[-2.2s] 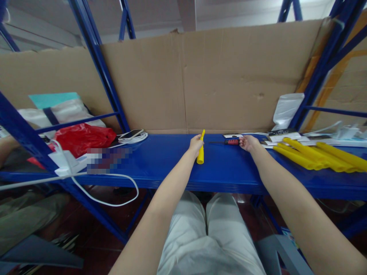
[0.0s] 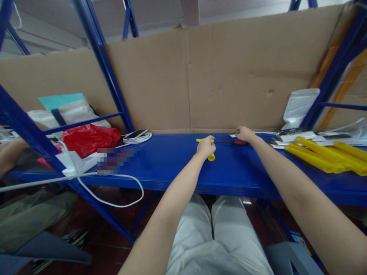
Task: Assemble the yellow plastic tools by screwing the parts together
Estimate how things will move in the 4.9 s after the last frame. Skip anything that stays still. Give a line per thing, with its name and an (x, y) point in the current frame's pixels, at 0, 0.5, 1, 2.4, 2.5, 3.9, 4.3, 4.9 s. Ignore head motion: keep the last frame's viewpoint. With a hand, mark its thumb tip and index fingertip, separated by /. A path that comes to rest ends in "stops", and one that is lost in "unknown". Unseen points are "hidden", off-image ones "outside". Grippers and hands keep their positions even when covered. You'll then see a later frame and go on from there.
black and white cardboard sleeve: (237, 135) (236, 136) (233, 138) (219, 133) (218, 133) (220, 142) (223, 135) (224, 129)
left hand: (211, 144)/(215, 138) (213, 144)/(216, 139) (213, 143)/(217, 139) (214, 134)/(216, 135) (214, 135)/(215, 136) (208, 142)/(208, 142) stops
right hand: (236, 135)/(234, 131) (227, 135)/(230, 135) (226, 139)/(231, 139) (219, 139)/(219, 133) (218, 140)/(217, 134) (227, 143)/(224, 140) (231, 135)/(230, 135) (231, 132)/(233, 130)

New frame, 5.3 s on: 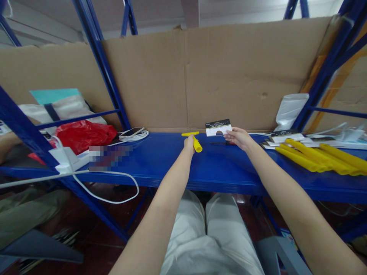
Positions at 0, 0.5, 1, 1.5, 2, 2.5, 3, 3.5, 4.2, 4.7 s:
yellow plastic T-shaped scraper: (195, 141) (192, 138) (197, 137) (214, 140) (220, 145) (225, 147) (227, 150) (222, 147) (221, 148) (217, 148)
black and white cardboard sleeve: (218, 128) (217, 129) (213, 132) (211, 133) (213, 133) (213, 132) (211, 136) (208, 137) (207, 141) (204, 143)
left hand: (193, 134)/(194, 134) (186, 133)/(189, 134) (192, 131)/(195, 132) (200, 131)/(202, 132) (210, 132)/(212, 135) (200, 123)/(210, 129) (210, 136)/(209, 135) (205, 136)/(204, 134) (202, 140)/(199, 136) (200, 141)/(199, 137)
right hand: (225, 132)/(227, 130) (225, 131)/(226, 130) (221, 133)/(222, 133) (219, 134)/(220, 132) (220, 133)/(222, 132) (221, 133)/(223, 133) (221, 135)/(221, 135) (220, 137)/(222, 135) (213, 147)/(207, 142) (212, 149)/(204, 144)

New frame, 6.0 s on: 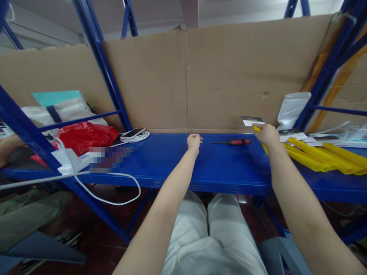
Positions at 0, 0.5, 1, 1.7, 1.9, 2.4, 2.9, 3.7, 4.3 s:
yellow plastic T-shaped scraper: (261, 137) (284, 140) (305, 143) (312, 145) (315, 145) stops
black and white cardboard sleeve: (252, 121) (269, 129) (285, 136) (288, 136) (289, 136) (292, 136) stops
left hand: (199, 137)/(200, 136) (199, 136)/(201, 135) (200, 136)/(201, 135) (201, 136)/(202, 136) (201, 137)/(203, 136) (204, 137)/(205, 137) (207, 141)/(208, 135) (158, 141)/(150, 135) (144, 144)/(134, 139)

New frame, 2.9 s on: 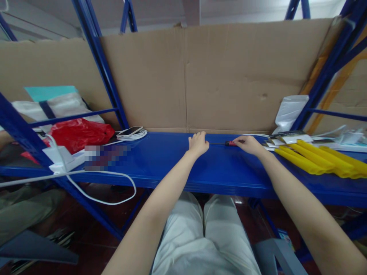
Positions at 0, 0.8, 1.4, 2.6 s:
left hand: (205, 141)/(206, 136) (155, 140)/(147, 134) (140, 143)/(131, 137) (190, 140)/(193, 138)

